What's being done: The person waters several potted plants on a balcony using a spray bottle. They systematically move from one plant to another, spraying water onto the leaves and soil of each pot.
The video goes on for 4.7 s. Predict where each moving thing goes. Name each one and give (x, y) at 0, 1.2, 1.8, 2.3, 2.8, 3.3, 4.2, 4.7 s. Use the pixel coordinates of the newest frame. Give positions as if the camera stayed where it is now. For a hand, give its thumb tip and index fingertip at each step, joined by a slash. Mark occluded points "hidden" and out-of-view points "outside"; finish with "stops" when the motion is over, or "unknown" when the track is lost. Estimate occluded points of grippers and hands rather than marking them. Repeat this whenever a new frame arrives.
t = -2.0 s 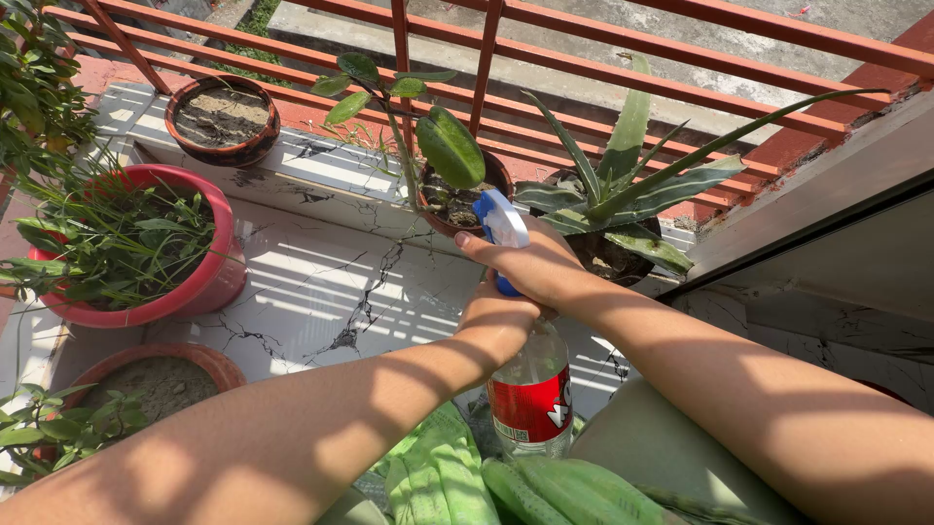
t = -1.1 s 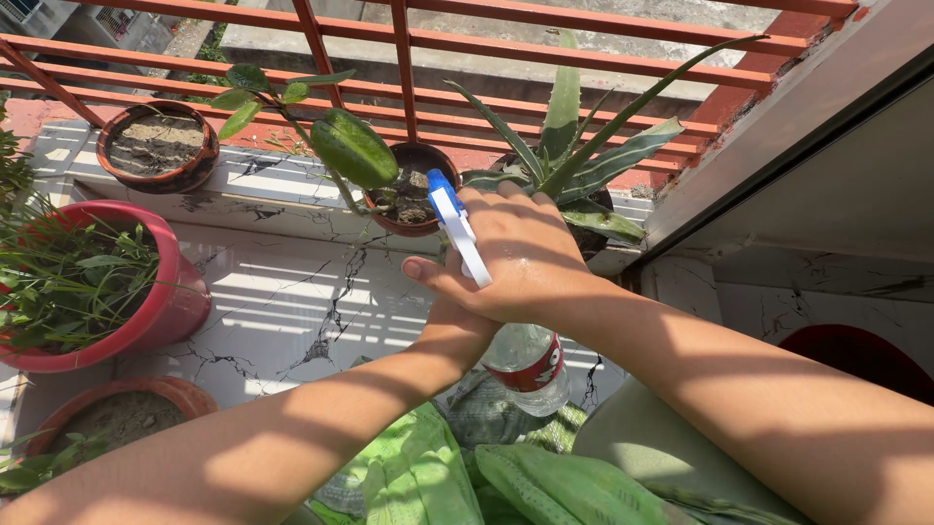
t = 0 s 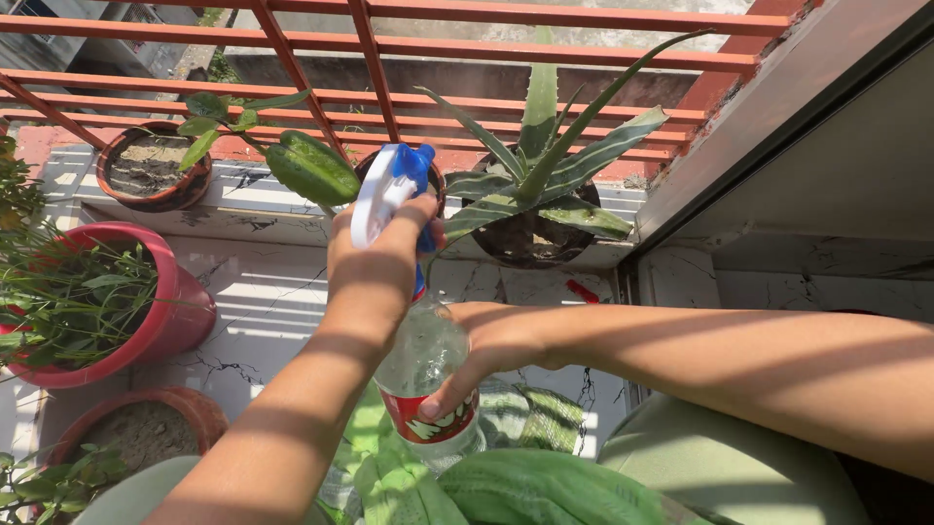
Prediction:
clear spray bottle with red label and blue-white trigger: (419, 338) (425, 347) (433, 305) (422, 333) (433, 311) (429, 280) (427, 352) (437, 356)
left hand: (434, 190)/(440, 206) (506, 194)/(480, 183) (489, 204)/(466, 178) (502, 208)/(482, 179) (510, 150)/(490, 136) (510, 121)/(488, 121) (536, 217)/(512, 214) (548, 233)/(529, 221)
right hand: (441, 412)/(393, 364) (396, 305)/(404, 259) (419, 325)/(390, 284) (410, 336)/(401, 277) (398, 299)/(397, 222) (414, 335)/(394, 235) (414, 390)/(393, 292) (435, 390)/(404, 309)

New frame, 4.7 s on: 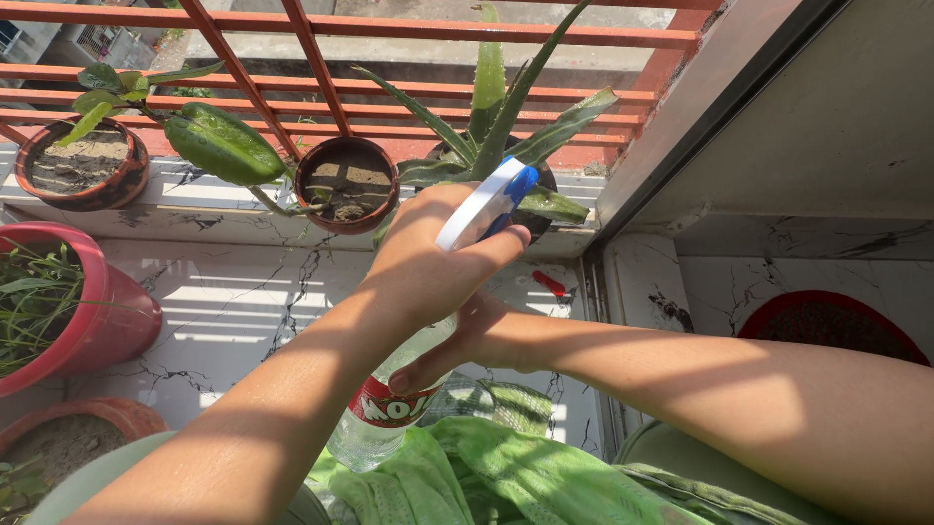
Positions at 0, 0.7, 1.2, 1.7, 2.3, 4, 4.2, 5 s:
clear spray bottle with red label and blue-white trigger: (409, 357) (391, 420) (362, 460) (342, 464) (370, 400) (38, 369) outside (2, 335)
left hand: (520, 235)/(504, 222) (489, 282)/(475, 291) (444, 317)/(436, 316) (418, 317)/(410, 318) (459, 266)/(455, 258) outside outside outside
right hand: (405, 391)/(382, 309) (390, 450)/(360, 402) (378, 485)/(337, 460) (361, 488)/(327, 463) (388, 417)/(358, 389) (91, 447)/(36, 393) outside outside

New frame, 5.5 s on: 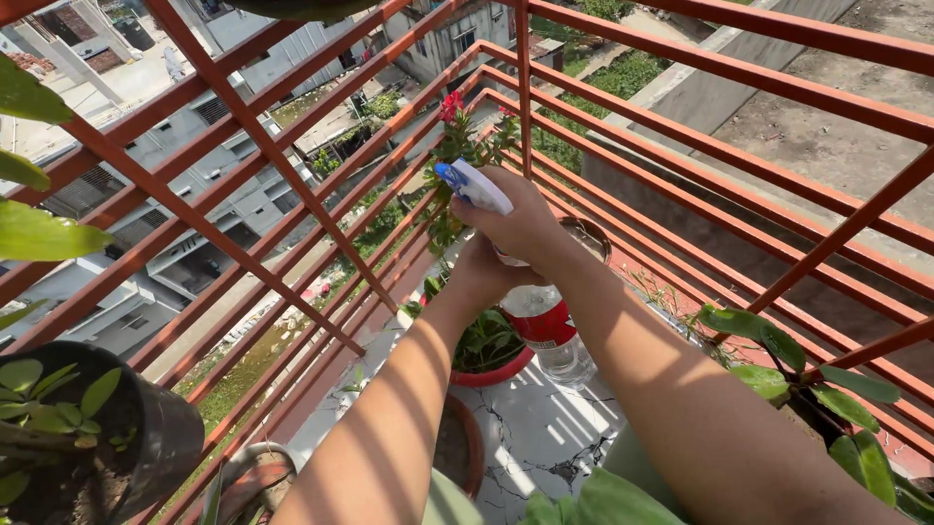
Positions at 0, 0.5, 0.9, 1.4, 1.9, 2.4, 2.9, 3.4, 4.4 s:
clear spray bottle with red label and blue-white trigger: (531, 292) (535, 272) (544, 270) (540, 285) (545, 288) (548, 287) (549, 278) (540, 285) (573, 263)
left hand: (550, 282)/(524, 218) (435, 152)/(403, 125) (465, 149)/(430, 117) (458, 169)/(435, 139) (454, 174)/(429, 129) (459, 168)/(426, 120) (458, 163)/(420, 111) (450, 144)/(400, 123) (512, 121)/(481, 91)
right hand: (458, 203)/(466, 186) (481, 200)/(496, 177) (490, 199)/(509, 169) (484, 207)/(495, 190) (491, 203)/(504, 207) (497, 202)/(508, 201) (513, 185)/(523, 182) (499, 190)/(517, 192) (532, 185)/(546, 185)

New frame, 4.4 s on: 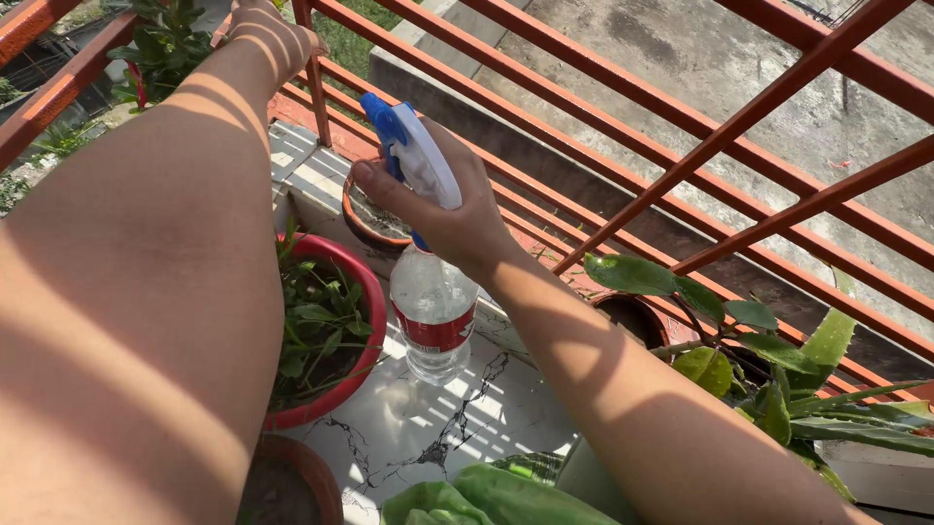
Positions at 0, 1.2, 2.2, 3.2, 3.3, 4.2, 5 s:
clear spray bottle with red label and blue-white trigger: (430, 277) (432, 279) (421, 331) (239, 483) (239, 471) (251, 429) (195, 445)
left hand: (318, 53)/(262, 0) (316, 103)/(285, 51) (406, 340)/(379, 179) (75, 287)/(119, 312) (66, 284)/(112, 306) (180, 227)/(164, 223) (43, 220)/(56, 244)
right hand: (359, 171)/(380, 167) (365, 144)/(381, 172) (309, 173)/(339, 163) outside/(194, 389) outside/(201, 378) (182, 473)/(255, 308) outside/(179, 374)

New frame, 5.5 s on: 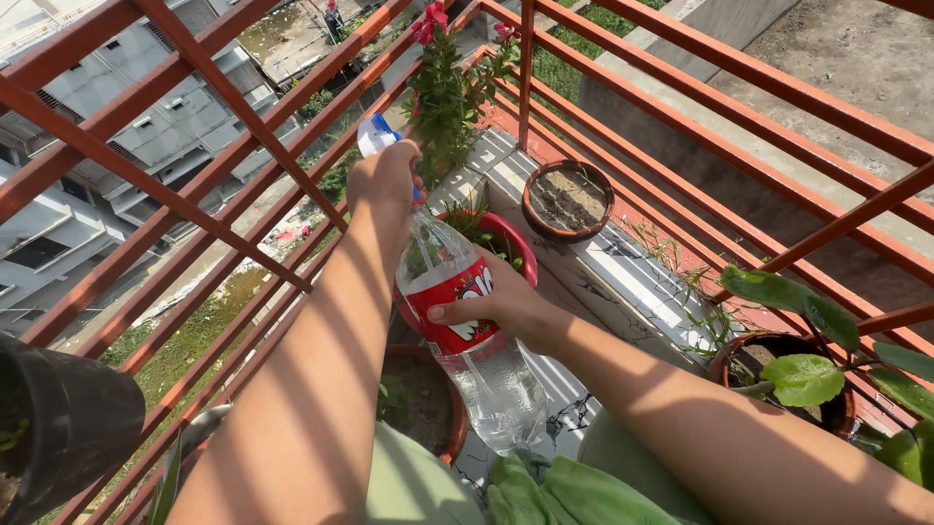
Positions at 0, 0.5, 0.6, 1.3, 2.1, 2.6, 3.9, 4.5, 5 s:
clear spray bottle with red label and blue-white trigger: (445, 284) (444, 288) (444, 289) (450, 283) (459, 269) (461, 265) (470, 272) (472, 269) (461, 268)
left hand: (412, 149)/(412, 164) (403, 144)/(406, 153) (412, 142)/(405, 151) (427, 119)/(423, 141) (448, 110)/(440, 134) (451, 117)/(443, 136) (463, 130)/(451, 147) (468, 121)/(458, 145) (452, 110)/(445, 134)
right hand: (437, 317)/(432, 253) (437, 308)/(426, 258) (436, 307)/(426, 259) (444, 300)/(442, 245) (456, 293)/(453, 225) (458, 297)/(453, 224) (471, 281)/(452, 250) (474, 277)/(452, 236) (463, 295)/(447, 221)

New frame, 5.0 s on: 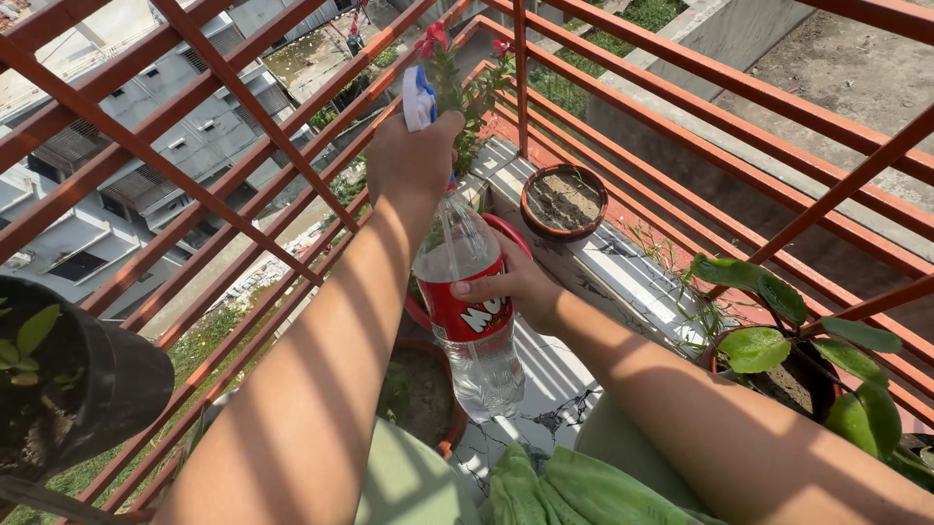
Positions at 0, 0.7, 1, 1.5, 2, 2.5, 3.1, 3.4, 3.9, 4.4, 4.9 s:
clear spray bottle with red label and blue-white trigger: (461, 270) (164, 499) outside outside outside outside outside outside outside outside (504, 520)
left hand: (453, 120)/(447, 143) (108, 483)/(43, 339) outside outside outside outside outside outside outside outside outside/(528, 508)
right hand: (461, 295)/(450, 225) outside/(134, 410) outside outside outside outside outside outside outside outside/(257, 474) (430, 510)/(419, 475)

